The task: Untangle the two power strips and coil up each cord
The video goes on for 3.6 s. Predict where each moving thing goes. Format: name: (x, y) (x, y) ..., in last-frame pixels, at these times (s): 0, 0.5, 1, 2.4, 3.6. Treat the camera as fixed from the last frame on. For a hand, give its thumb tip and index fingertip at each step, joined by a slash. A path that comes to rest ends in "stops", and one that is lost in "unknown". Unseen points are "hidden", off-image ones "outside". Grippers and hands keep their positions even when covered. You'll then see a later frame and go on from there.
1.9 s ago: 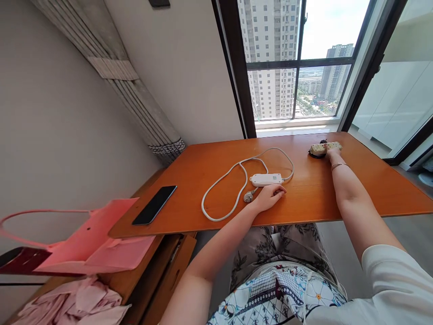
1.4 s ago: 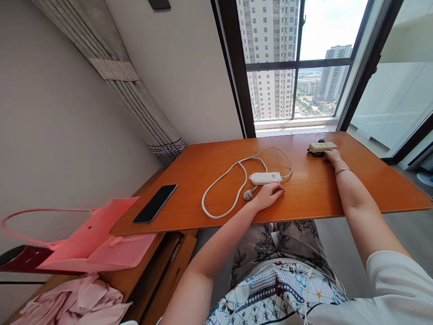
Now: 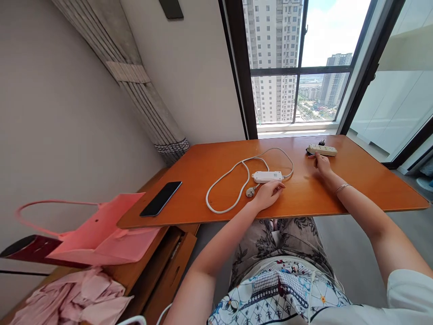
white power strip with blue sockets and white cord: (268, 176) (268, 177) (276, 183) (261, 183) (265, 218)
left hand: (280, 190)/(284, 190) (272, 185)/(276, 178) (283, 187)/(285, 163) (250, 154)/(259, 150) (272, 178)/(267, 189)
right hand: (315, 151)/(308, 158) (281, 183)/(277, 173) (295, 171)/(287, 163) (290, 183)/(284, 172) (278, 171)/(276, 161)

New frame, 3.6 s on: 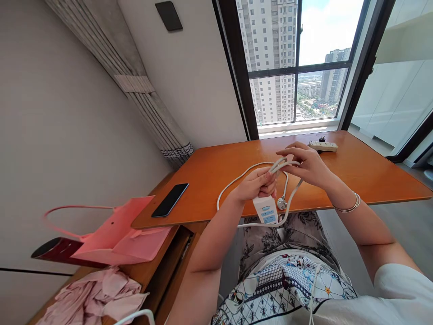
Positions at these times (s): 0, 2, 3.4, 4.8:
white power strip with blue sockets and white cord: (266, 209) (270, 201) (270, 218) (278, 217)
left hand: (271, 172)/(268, 183) (237, 152)/(257, 166) (260, 164)/(281, 185) (270, 155)/(273, 175)
right hand: (278, 167)/(276, 157) (275, 195)/(269, 181) (267, 178)/(264, 167) (272, 157)/(263, 155)

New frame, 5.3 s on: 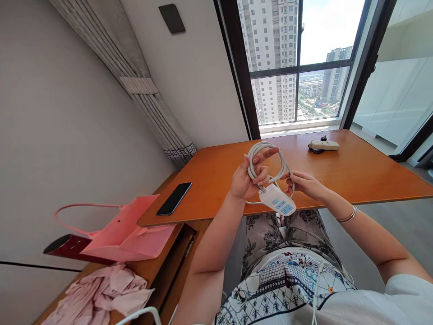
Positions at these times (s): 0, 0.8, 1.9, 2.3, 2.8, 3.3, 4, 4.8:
white power strip with blue sockets and white cord: (278, 200) (271, 193) (268, 188) (276, 200) (273, 203) (282, 211) (278, 201) (264, 180)
left hand: (246, 146)/(254, 164) (229, 144)/(245, 163) (255, 153)/(266, 161) (272, 164)/(277, 174) (255, 149)/(261, 173) (246, 151)/(258, 176) (227, 150)/(243, 167) (239, 151)/(247, 166)
right hand: (289, 176)/(284, 180) (297, 175)/(289, 168) (277, 192)/(275, 196) (273, 181)/(272, 177) (286, 157)/(282, 160) (290, 152)/(284, 162) (284, 176)/(276, 170) (284, 197)/(276, 189)

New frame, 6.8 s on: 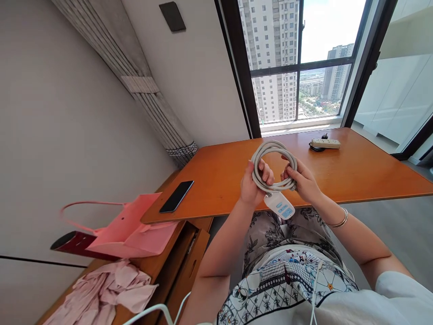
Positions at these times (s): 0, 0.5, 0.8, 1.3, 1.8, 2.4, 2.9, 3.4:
white power strip with blue sockets and white cord: (279, 205) (275, 212) (278, 214) (279, 215) (277, 213) (296, 191) (292, 178) (307, 172)
left hand: (250, 153)/(258, 171) (264, 152)/(270, 152) (272, 151)/(283, 155) (273, 158)/(282, 153) (272, 152)/(274, 152) (263, 153)/(266, 152) (274, 165)/(280, 164) (292, 175)/(292, 169)
right hand: (284, 168)/(281, 159) (287, 171)/(281, 162) (289, 175)/(282, 161) (292, 173)/(282, 160) (313, 177)/(284, 174) (303, 197)/(297, 184) (298, 164)/(289, 178) (301, 161)/(304, 168)

